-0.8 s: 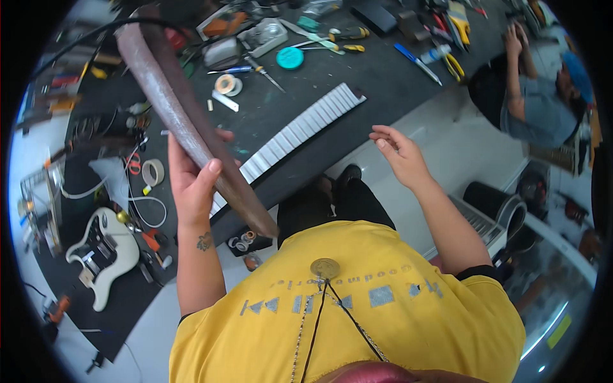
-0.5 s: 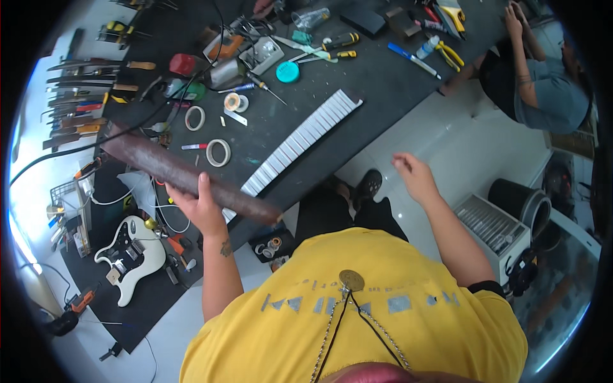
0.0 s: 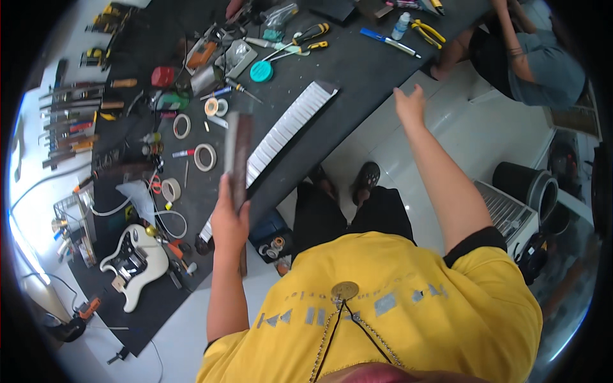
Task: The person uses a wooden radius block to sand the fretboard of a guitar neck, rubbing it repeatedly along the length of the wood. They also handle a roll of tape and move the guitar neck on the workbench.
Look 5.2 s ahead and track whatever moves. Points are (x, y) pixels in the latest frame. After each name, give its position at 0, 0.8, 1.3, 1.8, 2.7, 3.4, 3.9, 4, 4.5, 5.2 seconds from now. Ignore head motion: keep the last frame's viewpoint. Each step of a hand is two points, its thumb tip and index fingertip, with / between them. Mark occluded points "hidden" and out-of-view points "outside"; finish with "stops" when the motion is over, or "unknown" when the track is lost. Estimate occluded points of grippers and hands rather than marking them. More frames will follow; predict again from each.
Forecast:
long brown sanding block: (236, 190) (274, 126) (289, 105) (288, 107) (293, 102) (253, 157) (250, 158) (265, 140) (266, 141) (283, 113)
left hand: (245, 204)/(223, 174) (295, 110)/(304, 75) (309, 89)/(320, 57) (304, 92)/(315, 63) (313, 89)/(326, 63) (270, 139)/(279, 115) (265, 141)/(275, 116) (279, 127)/(290, 101) (279, 132)/(289, 106) (300, 100)/(314, 77)
right hand: (393, 88)/(412, 84) (385, 67)/(407, 79) stops

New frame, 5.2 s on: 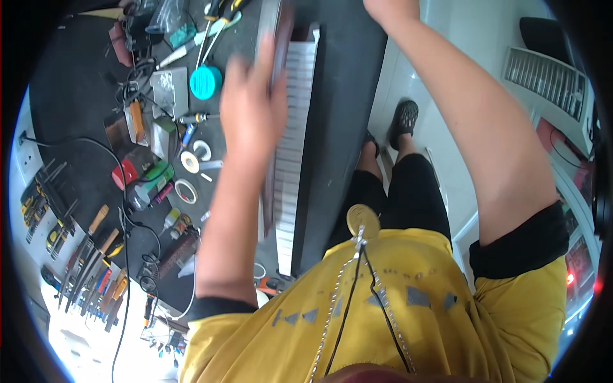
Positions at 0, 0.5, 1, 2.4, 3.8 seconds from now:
long brown sanding block: (268, 110) (270, 133) (267, 155) (283, 176) (295, 187)
left hand: (278, 76)/(270, 35) (276, 107)/(269, 67) (276, 121)/(264, 84) (287, 135)/(279, 98) (302, 150)/(296, 116)

